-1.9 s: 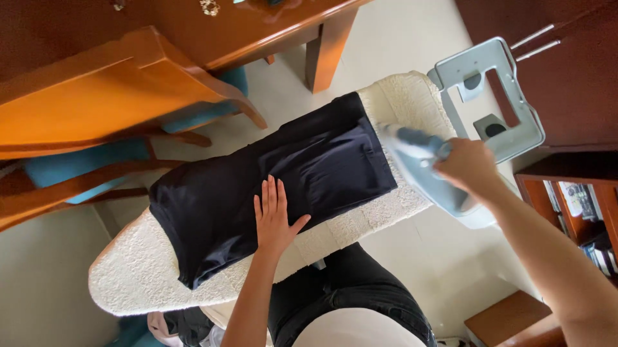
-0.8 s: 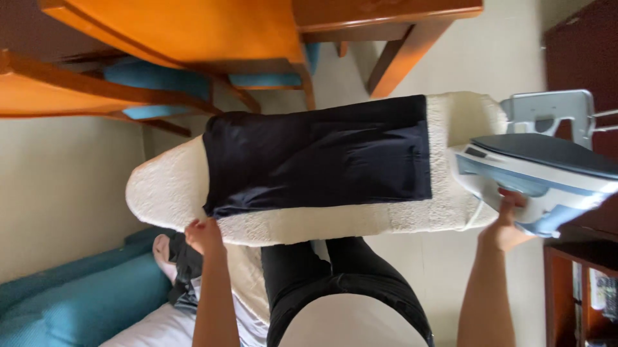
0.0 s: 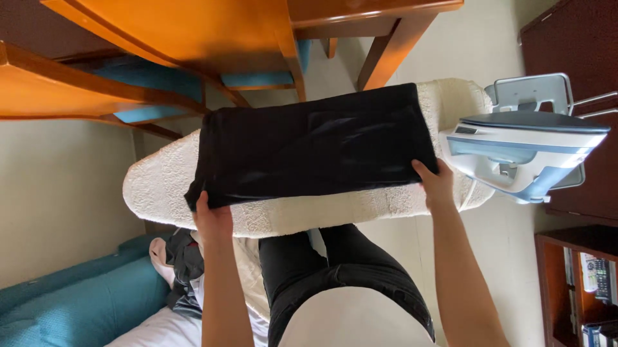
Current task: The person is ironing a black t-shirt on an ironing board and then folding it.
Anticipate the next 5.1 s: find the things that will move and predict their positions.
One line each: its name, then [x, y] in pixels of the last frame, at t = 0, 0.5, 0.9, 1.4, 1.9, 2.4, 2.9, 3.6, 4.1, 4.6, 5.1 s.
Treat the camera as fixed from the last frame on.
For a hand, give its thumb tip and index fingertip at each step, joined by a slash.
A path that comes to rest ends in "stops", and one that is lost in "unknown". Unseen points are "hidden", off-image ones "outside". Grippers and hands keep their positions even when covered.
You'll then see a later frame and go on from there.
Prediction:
black t-shirt: [311, 147] [316, 163] [310, 156] [329, 179] [332, 168] [326, 162] [328, 180] [325, 183] [320, 179] [324, 167] [340, 183]
left hand: [204, 195]/[200, 184] [219, 231]/[211, 219] [211, 235]/[202, 234] [219, 115]/[213, 123] [262, 91]/[258, 93] [231, 152]/[215, 152] [251, 212]/[242, 197] [246, 222]/[245, 221] [257, 219]/[245, 188] [258, 211]/[249, 186] [263, 208]/[267, 203]
right hand: [414, 165]/[421, 165] [421, 195]/[425, 195] [416, 196]/[430, 201] [386, 76]/[401, 77] [398, 72]/[405, 65] [439, 159]/[432, 164] [406, 196]/[406, 177] [408, 193]/[402, 186] [298, 109]/[305, 115] [363, 179]/[348, 150] [454, 242]/[404, 183]

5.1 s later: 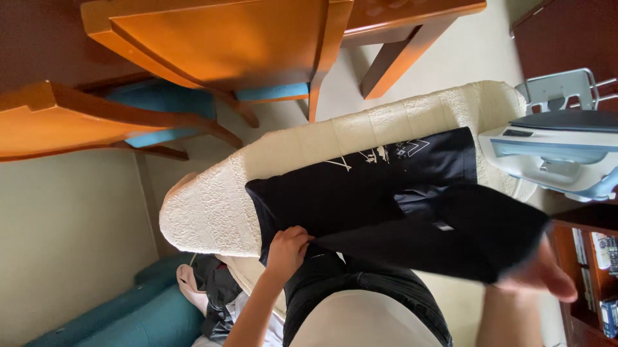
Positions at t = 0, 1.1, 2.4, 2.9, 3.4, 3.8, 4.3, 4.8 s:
black t-shirt: [377, 207] [382, 204] [371, 187] [366, 195] [368, 200] [389, 205] [427, 185] [400, 184]
left hand: [306, 244]/[310, 239] [340, 268]/[345, 210] [296, 201]/[288, 195] [294, 201]/[288, 196] [301, 221]/[303, 213] [301, 202]/[296, 199] [426, 177]/[430, 152] [422, 141]/[422, 132]
right hand: [528, 274]/[463, 214] [560, 286]/[508, 241] outside unknown

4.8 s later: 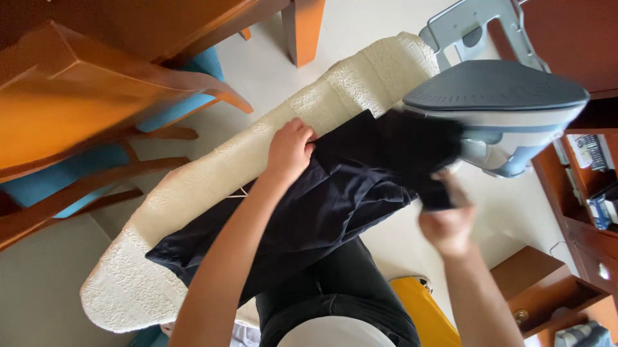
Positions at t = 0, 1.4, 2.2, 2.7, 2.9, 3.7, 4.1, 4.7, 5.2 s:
black t-shirt: [304, 212] [324, 214] [319, 205] [320, 208] [324, 209] [278, 236] stops
blue and white steam iron: [497, 116] [497, 116] [497, 116] [497, 116] [497, 116] [497, 116] [497, 116] [418, 138] [350, 218]
left hand: [318, 150]/[314, 140] [353, 145]/[346, 143] [347, 132]/[344, 124] [344, 124]/[345, 121] [340, 132]/[345, 122] [261, 233]/[238, 214] [309, 235]/[289, 211] [285, 252]/[263, 233] [282, 246]/[257, 230]
right hand: [422, 195]/[428, 178] [371, 177]/[377, 191] [385, 185]/[399, 173] [382, 181]/[390, 177] [389, 186]/[391, 187] [351, 187]/[356, 156] [442, 184]/[477, 168] [428, 164]/[429, 150] [353, 225]/[360, 211]

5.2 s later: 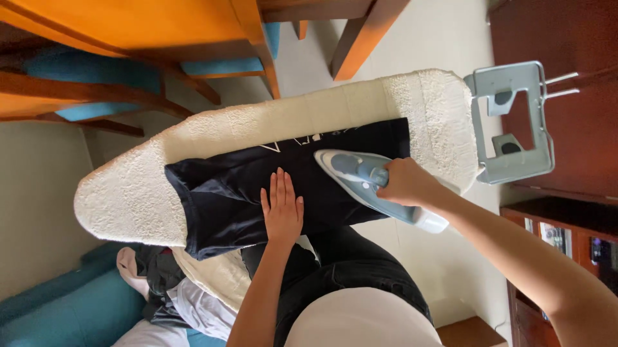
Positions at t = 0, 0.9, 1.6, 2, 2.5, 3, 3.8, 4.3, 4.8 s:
black t-shirt: [299, 183] [299, 183] [299, 183] [299, 183] [299, 183] [306, 189] [291, 188] [260, 188] [270, 193]
blue and white steam iron: [377, 186] [446, 194] [497, 101] [504, 103] [502, 145] [494, 144] stops
left hand: [299, 198]/[284, 174] [300, 196]/[287, 172] [300, 203]/[291, 174] [292, 218]/[290, 187] [289, 219]/[283, 190] [302, 189]/[301, 169] [336, 142]/[344, 132] [258, 151]/[264, 146] [277, 154]/[272, 130]
right hand: [379, 191]/[386, 184] [449, 193]/[460, 199] [491, 132]/[500, 122] [489, 142]/[492, 140] [468, 170]/[478, 161] [403, 207]/[415, 202] [355, 227]/[378, 207] [280, 236]/[285, 224] [312, 247]/[315, 241]

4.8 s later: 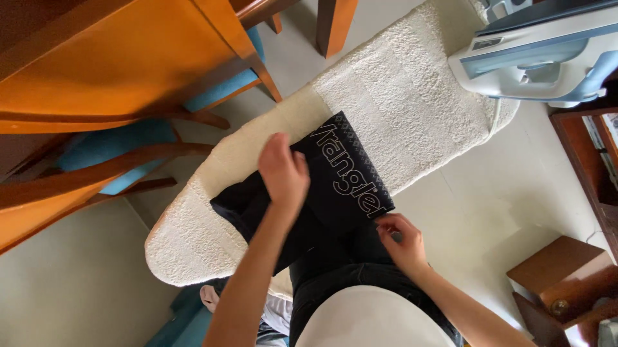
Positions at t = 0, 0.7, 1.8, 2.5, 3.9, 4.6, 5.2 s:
black t-shirt: [314, 198] [303, 193] [292, 201] [255, 225] [338, 164] stops
left hand: [306, 157]/[292, 137] [351, 216]/[355, 191] [356, 177]/[315, 165] [240, 238]/[233, 231] [289, 179]/[272, 166] [276, 156]/[267, 154] [278, 153]/[271, 147]
right hand: [374, 233]/[375, 226] [390, 196]/[383, 171] [347, 197]/[350, 171] [293, 228]/[290, 206] [393, 150]/[393, 133] [408, 125]/[414, 118] [494, 91]/[508, 79]

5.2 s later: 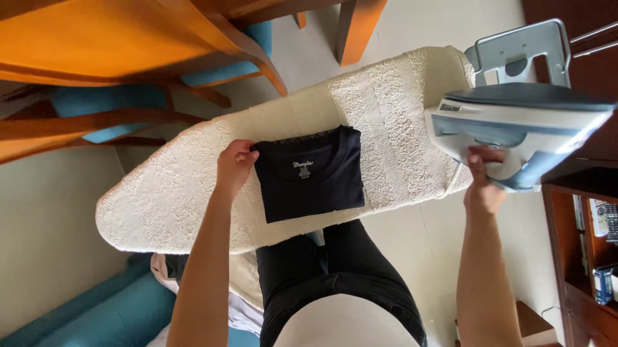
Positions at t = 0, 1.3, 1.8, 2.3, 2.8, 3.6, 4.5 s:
black t-shirt: [310, 175] [313, 163] [318, 170] [325, 164] [319, 156] [329, 156] [320, 160]
blue and white steam iron: [517, 133] [373, 200] [388, 167] [430, 179] [365, 196] [325, 212] [384, 228]
left hand: [257, 153]/[253, 145] [270, 139]/[265, 122] [276, 144]/[273, 136] [271, 140]/[271, 139] [269, 137]/[270, 138] stops
right hand: [470, 158]/[486, 152] [376, 203]/[380, 215] [394, 156]/[400, 166] [430, 192]/[443, 180] [366, 222]/[363, 214] [321, 238]/[320, 229] [380, 244]/[386, 235]

